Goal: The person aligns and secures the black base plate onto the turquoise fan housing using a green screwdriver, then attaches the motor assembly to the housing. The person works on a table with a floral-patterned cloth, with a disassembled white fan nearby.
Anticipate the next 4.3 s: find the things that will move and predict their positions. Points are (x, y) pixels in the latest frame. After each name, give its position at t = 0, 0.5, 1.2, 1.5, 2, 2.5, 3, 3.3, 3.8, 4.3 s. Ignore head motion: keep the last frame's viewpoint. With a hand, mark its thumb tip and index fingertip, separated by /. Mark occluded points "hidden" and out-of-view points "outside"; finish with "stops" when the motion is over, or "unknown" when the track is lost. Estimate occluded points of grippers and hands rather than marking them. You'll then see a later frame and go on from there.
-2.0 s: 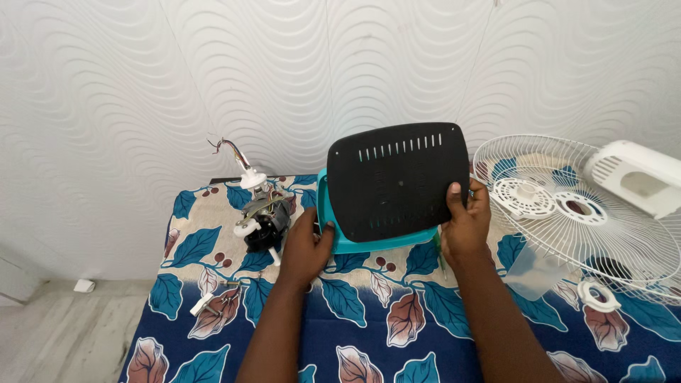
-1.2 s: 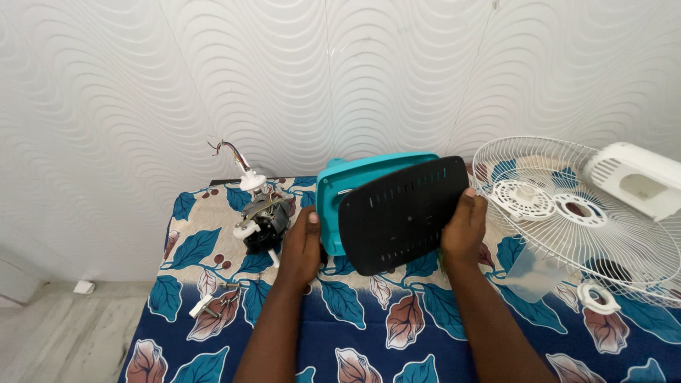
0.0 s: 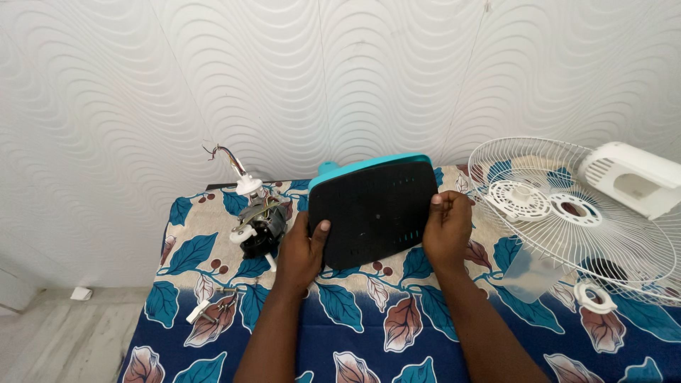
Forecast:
black base plate: (373, 215) (372, 215) (377, 209) (376, 209) (373, 215) (372, 214) (371, 214) (371, 218) (375, 231) (360, 209)
left hand: (327, 219)/(319, 217) (318, 216)/(317, 219) (304, 216)/(319, 217) (305, 218)/(316, 215) (311, 216)/(318, 218) (314, 217)/(318, 224) (314, 215)/(319, 223) (310, 216)/(318, 220) (313, 223)/(297, 198) (291, 225)/(299, 216)
right hand: (434, 195)/(439, 198) (430, 196)/(439, 197) (441, 193)/(443, 193) (440, 194)/(441, 194) (435, 194)/(438, 196) (432, 192)/(436, 194) (431, 192)/(420, 195) (433, 193)/(440, 192) (444, 194)/(442, 196) (421, 209)/(415, 194)

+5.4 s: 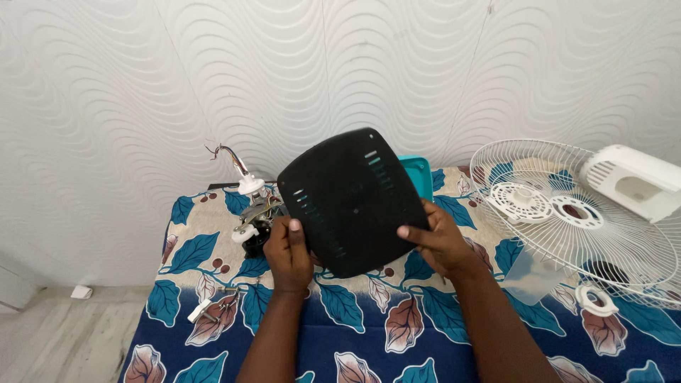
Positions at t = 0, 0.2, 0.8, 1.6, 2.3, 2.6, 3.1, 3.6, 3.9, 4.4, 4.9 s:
black base plate: (353, 202) (376, 210) (368, 227) (373, 221) (373, 219) (372, 216) (367, 215) (368, 215) (369, 213) (366, 216) (378, 213)
turquoise fan housing: (404, 179) (404, 179) (404, 179) (365, 190) (365, 193) (365, 193) (362, 193) (363, 193) (363, 191) (360, 194) (371, 192)
left hand: (295, 220)/(304, 226) (300, 223)/(306, 223) (310, 217)/(295, 198) (310, 215)/(313, 199) (315, 217)/(315, 204) (315, 217)/(316, 204) (312, 216)/(316, 204) (309, 215)/(314, 199) (312, 216)/(316, 198) (304, 215)/(311, 199) (307, 217)/(321, 195)
right hand: (401, 232)/(398, 205) (430, 199)/(430, 190) (430, 209)/(430, 188) (437, 192)/(440, 188) (437, 187)/(442, 184) (436, 186)/(441, 185) (424, 189)/(433, 181) (424, 193)/(433, 180) (423, 191)/(431, 175) (426, 190)/(420, 198) (433, 191)/(435, 190)

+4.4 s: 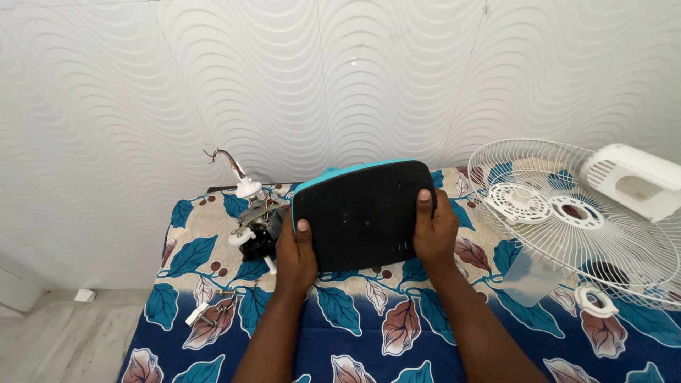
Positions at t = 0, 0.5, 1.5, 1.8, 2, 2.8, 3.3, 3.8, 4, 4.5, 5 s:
left hand: (302, 218)/(309, 202) (304, 220)/(319, 198) (294, 218)/(317, 202) (317, 220)/(323, 205) (317, 220)/(324, 206) (316, 220)/(324, 204) (306, 221)/(319, 208) (309, 218)/(313, 209) (305, 217)/(310, 205) (341, 232)/(319, 206) (342, 230)/(318, 207)
right hand: (424, 192)/(419, 200) (431, 193)/(434, 192) (447, 193)/(442, 204) (444, 190)/(442, 202) (443, 190)/(442, 200) (433, 189)/(439, 189) (428, 190)/(426, 190) (430, 190)/(420, 205) (411, 200)/(409, 212) (399, 207)/(407, 197) (389, 213)/(405, 195)

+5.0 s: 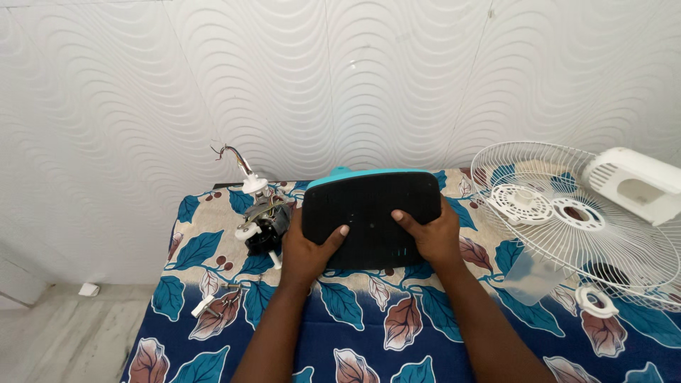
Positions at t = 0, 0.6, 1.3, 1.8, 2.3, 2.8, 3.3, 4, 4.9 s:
left hand: (347, 228)/(323, 204) (343, 224)/(322, 203) (341, 223)/(321, 205) (336, 224)/(317, 205) (320, 279)/(305, 251) (274, 294)/(268, 294) (262, 311)/(249, 302) (242, 311)/(228, 303) (244, 295)/(238, 297)
right hand: (393, 212)/(409, 194) (384, 222)/(425, 182) (388, 215)/(426, 183) (391, 208)/(405, 202) (392, 208)/(406, 204) (397, 206)/(407, 202) (403, 203)/(410, 201) stops

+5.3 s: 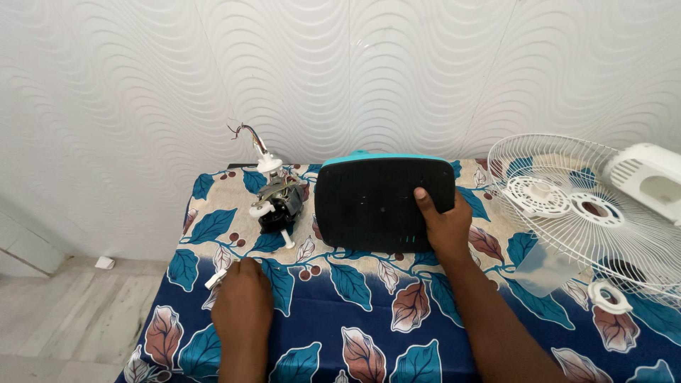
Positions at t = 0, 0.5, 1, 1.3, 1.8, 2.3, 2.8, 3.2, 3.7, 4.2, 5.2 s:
black base plate: (384, 206) (389, 198) (403, 187) (402, 188) (396, 191) (398, 192) (398, 191) (397, 192) (397, 193) (398, 192) (395, 197)
turquoise fan housing: (382, 184) (387, 176) (391, 174) (393, 173) (397, 170) (398, 171) (398, 171) (397, 171) (397, 172) (397, 171) (393, 176)
left hand: (258, 269)/(254, 272) (321, 223)/(321, 212) (336, 217)/(333, 206) (333, 215)/(330, 203) (330, 215)/(329, 206) (329, 217)/(326, 213) (336, 220)/(330, 217) (336, 221)/(331, 215) (337, 219)/(333, 215) (336, 220)/(332, 215) (352, 190)/(350, 186)
right hand: (416, 190)/(423, 188) (426, 184)/(429, 186) (442, 178)/(443, 178) (441, 178)/(442, 180) (433, 182)/(436, 182) (434, 180)/(437, 184) (434, 181)/(437, 184) (432, 182)/(435, 187) (434, 182)/(436, 188) (434, 179)/(437, 188) (432, 181)/(442, 185)

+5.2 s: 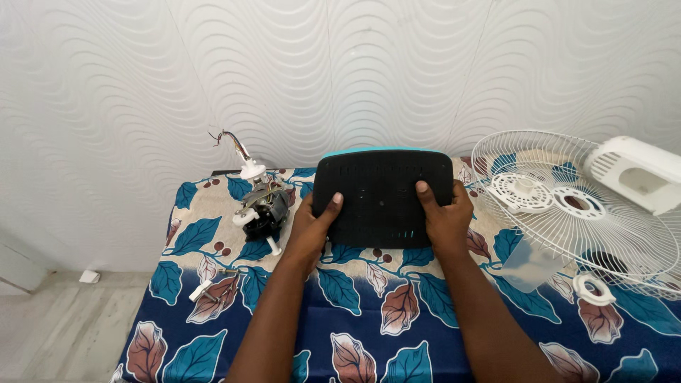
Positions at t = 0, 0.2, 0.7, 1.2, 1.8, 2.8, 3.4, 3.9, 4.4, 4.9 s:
black base plate: (382, 200) (376, 202) (358, 180) (358, 177) (359, 176) (347, 171) stops
turquoise fan housing: (380, 179) (373, 179) (329, 162) (324, 163) (322, 163) (307, 167) stops
green screwdriver: hidden hidden hidden (391, 225) (378, 234) (366, 238) (362, 234) (359, 241) (356, 237) (347, 230)
left hand: (338, 195)/(337, 191) (337, 202)/(329, 194) (320, 200)/(311, 191) (327, 201)/(309, 192) (335, 200)/(330, 200) (330, 198)/(323, 195) (330, 198)/(325, 199) (331, 198)/(327, 199) stops
right hand: (418, 182)/(429, 186) (412, 185)/(427, 184) (421, 220)/(439, 207) (388, 216)/(388, 207) (365, 243)/(369, 239) (357, 244)/(358, 233) (356, 239)/(365, 228) (351, 246)/(356, 236) (351, 244)/(358, 228) (351, 231)/(367, 241)

